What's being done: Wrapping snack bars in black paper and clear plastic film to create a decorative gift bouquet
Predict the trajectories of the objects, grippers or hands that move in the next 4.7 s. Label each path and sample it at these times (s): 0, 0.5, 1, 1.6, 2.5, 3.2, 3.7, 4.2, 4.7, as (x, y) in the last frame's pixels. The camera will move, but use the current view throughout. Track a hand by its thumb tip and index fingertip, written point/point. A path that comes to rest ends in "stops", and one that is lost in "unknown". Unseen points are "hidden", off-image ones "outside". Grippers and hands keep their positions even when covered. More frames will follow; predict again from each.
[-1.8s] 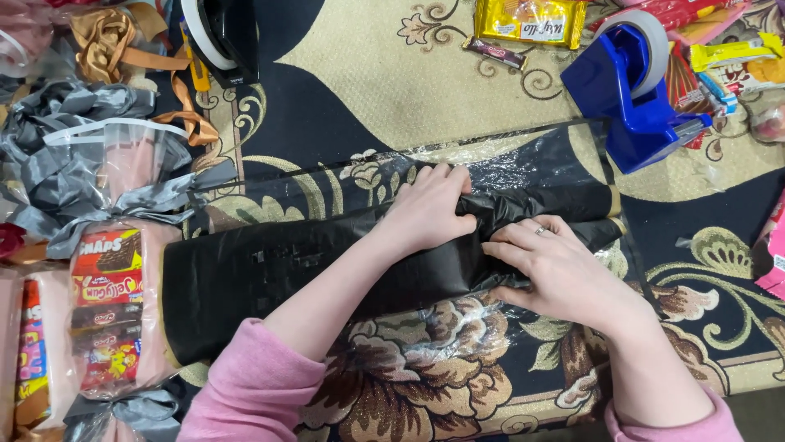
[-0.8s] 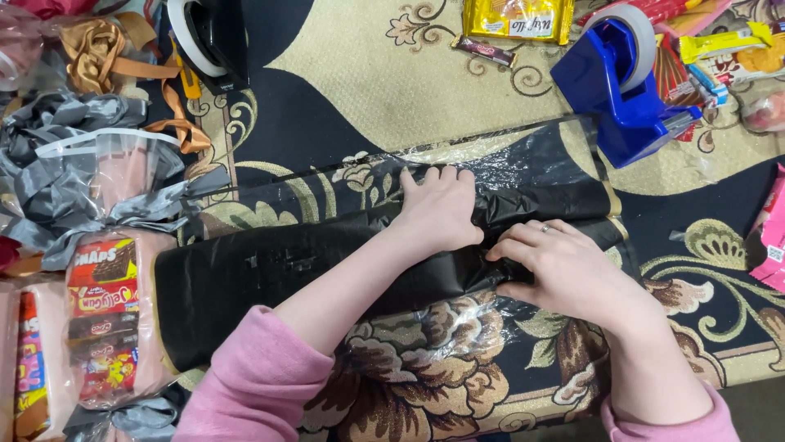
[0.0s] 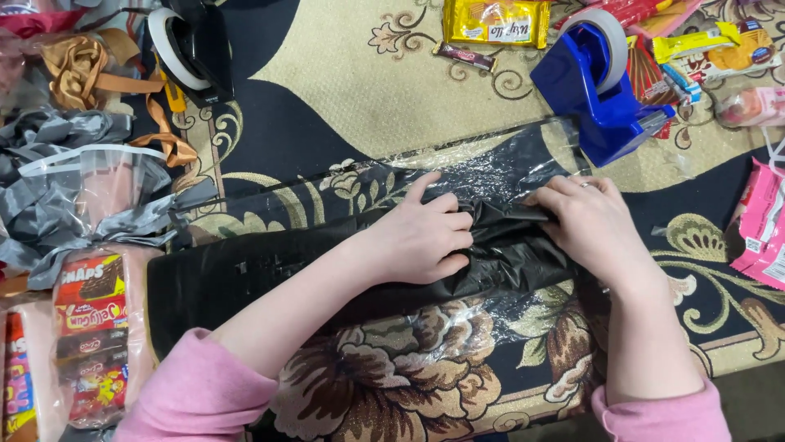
left hand: (465, 257)/(455, 247) (471, 264)/(455, 250) (467, 244)/(467, 234) (459, 227)/(460, 221) (468, 243)/(463, 209) (481, 253)/(484, 226) (474, 293)/(468, 264) (480, 252)/(475, 235) (461, 226)/(469, 211)
right hand: (547, 226)/(536, 201) (498, 234)/(499, 197) (487, 227)/(490, 209) (487, 232)/(490, 218) (495, 290)/(485, 262) (504, 294)/(498, 253) (516, 288)/(512, 259) (516, 274)/(512, 248) (507, 269)/(511, 245)

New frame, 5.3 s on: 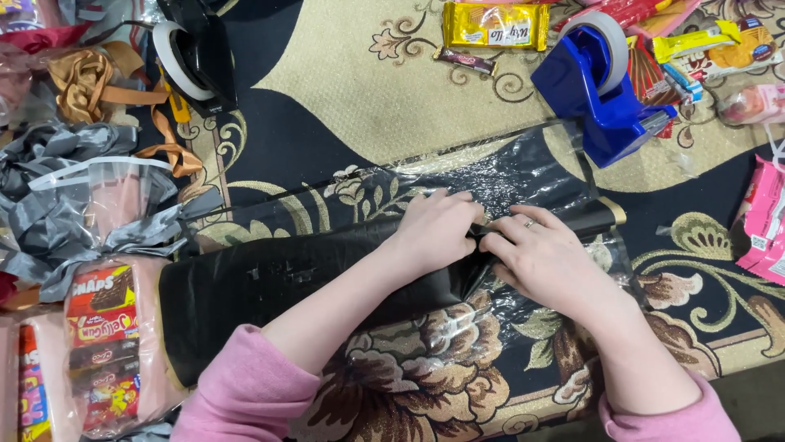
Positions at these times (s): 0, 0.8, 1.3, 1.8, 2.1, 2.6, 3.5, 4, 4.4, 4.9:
black paper-wrapped snack bundle: (386, 270) (384, 270) (387, 270) (389, 277) (386, 278) (386, 277) (382, 285) (382, 285) (380, 280) (386, 277)
left hand: (467, 241)/(473, 232) (477, 263)/(471, 244) (473, 258)/(469, 249) (451, 246)/(455, 227) (452, 239)/(460, 234) (451, 232)/(456, 231) (435, 308)/(419, 218) (434, 308)/(420, 218) (476, 274)/(470, 235) (477, 256)/(460, 255)
right hand: (499, 266)/(493, 243) (545, 248)/(526, 226) (516, 268)/(497, 213) (480, 260)/(505, 255) (479, 266)/(485, 246) (476, 264)/(482, 251) (468, 263)/(480, 259) (466, 263)/(480, 260) (465, 261)/(485, 259) (522, 270)/(508, 226)

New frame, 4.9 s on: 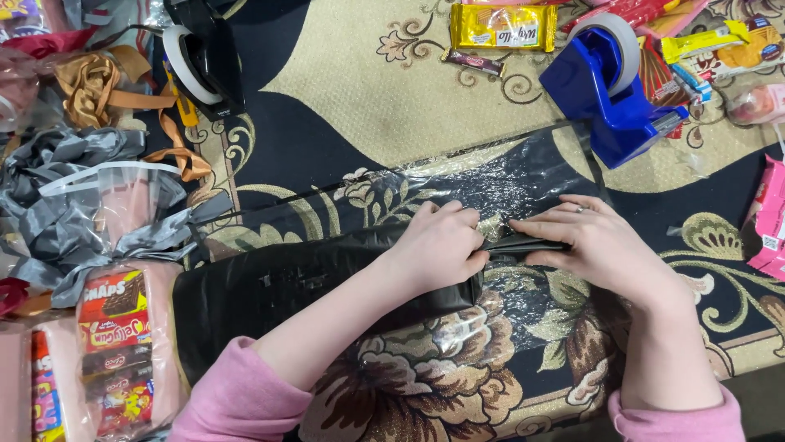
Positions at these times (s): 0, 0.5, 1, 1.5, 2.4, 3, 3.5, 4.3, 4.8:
strip of clear tape: hidden hidden hidden hidden (674, 161) (668, 159) (509, 247) stops
left hand: (484, 253)/(467, 252) (480, 265)/(479, 249) (478, 261)/(476, 251) (481, 252)/(484, 252) (480, 244)/(480, 247) (480, 243)/(478, 246) (476, 248)/(478, 245) (485, 253)/(479, 241) (493, 248)/(498, 228)
right hand: (529, 268)/(515, 223) (550, 261)/(538, 230) (553, 254)/(544, 220) (673, 149)/(674, 125) (689, 159)/(687, 158) (681, 155)/(684, 158) (520, 252)/(519, 241) (522, 245)/(519, 234) (528, 242)/(522, 233)

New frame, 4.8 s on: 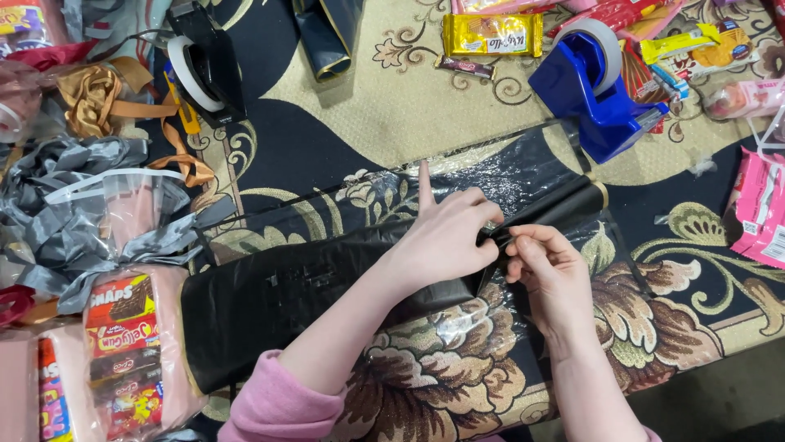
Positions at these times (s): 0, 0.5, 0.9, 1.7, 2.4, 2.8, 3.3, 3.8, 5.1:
left hand: (489, 244)/(493, 225) (479, 212)/(483, 206) (491, 211)/(491, 206) (482, 211)/(499, 221) (491, 226)/(490, 229) (497, 289)/(493, 216) (491, 286)/(490, 218) (492, 285)/(479, 240) (479, 273)/(477, 241)
right hand: (522, 238)/(517, 230) (513, 244)/(511, 238) (508, 244)/(506, 240) (513, 250)/(516, 243) (508, 251)/(511, 242) (507, 254)/(512, 242) (501, 253)/(505, 244) (499, 255)/(492, 245) (497, 262)/(501, 252)

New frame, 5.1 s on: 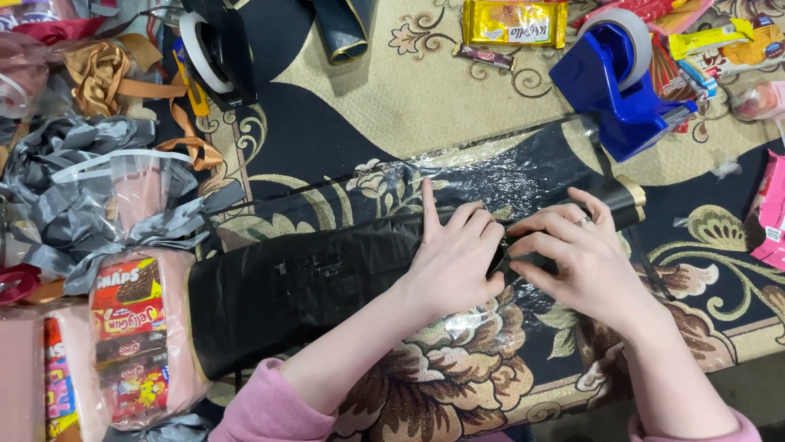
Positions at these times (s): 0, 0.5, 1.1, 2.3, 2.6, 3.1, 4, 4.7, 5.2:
left hand: (493, 273)/(492, 239) (494, 270)/(491, 243) (494, 269)/(493, 241) (494, 258)/(490, 249) (491, 259)/(490, 249) (463, 310)/(441, 209) (461, 308)/(448, 210) (490, 261)/(482, 247) (489, 255)/(483, 247)
right hand: (512, 262)/(517, 252) (509, 257)/(509, 254) (525, 257)/(526, 260) (514, 263)/(515, 242) (510, 287)/(514, 270) (506, 272)/(499, 228) (494, 254)/(508, 262) (509, 243)/(506, 244) (673, 164)/(678, 151)

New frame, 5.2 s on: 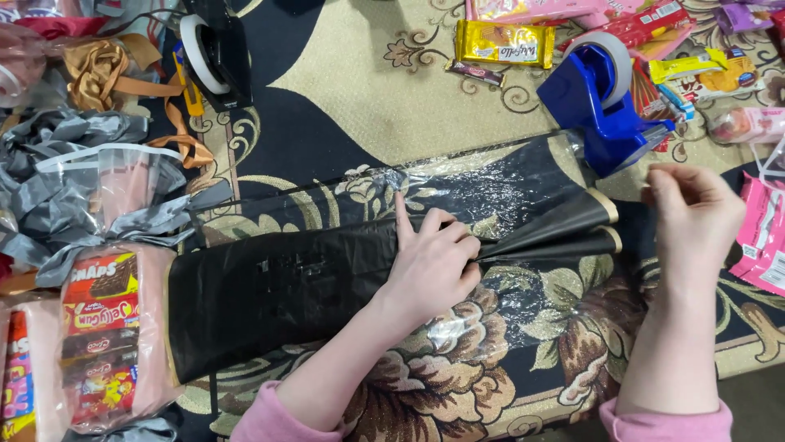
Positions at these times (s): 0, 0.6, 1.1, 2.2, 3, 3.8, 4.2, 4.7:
black paper-wrapped snack bundle: (391, 270) (394, 269) (395, 270) (395, 272) (392, 272) (399, 280) (399, 278) (403, 287)
left hand: (476, 263)/(471, 256) (478, 260)/(471, 256) (479, 263)/(472, 259) (478, 263)/(471, 260) (474, 271)/(473, 227) (460, 265)/(444, 220) (452, 279)/(449, 220) (455, 291)/(472, 254)
right hand: (649, 183)/(653, 171) (665, 188)/(660, 180) (660, 196)/(656, 182) (654, 194)/(656, 193) (493, 270)/(490, 248) (485, 280)/(488, 261) (485, 283)/(483, 244) (490, 298)/(481, 265)

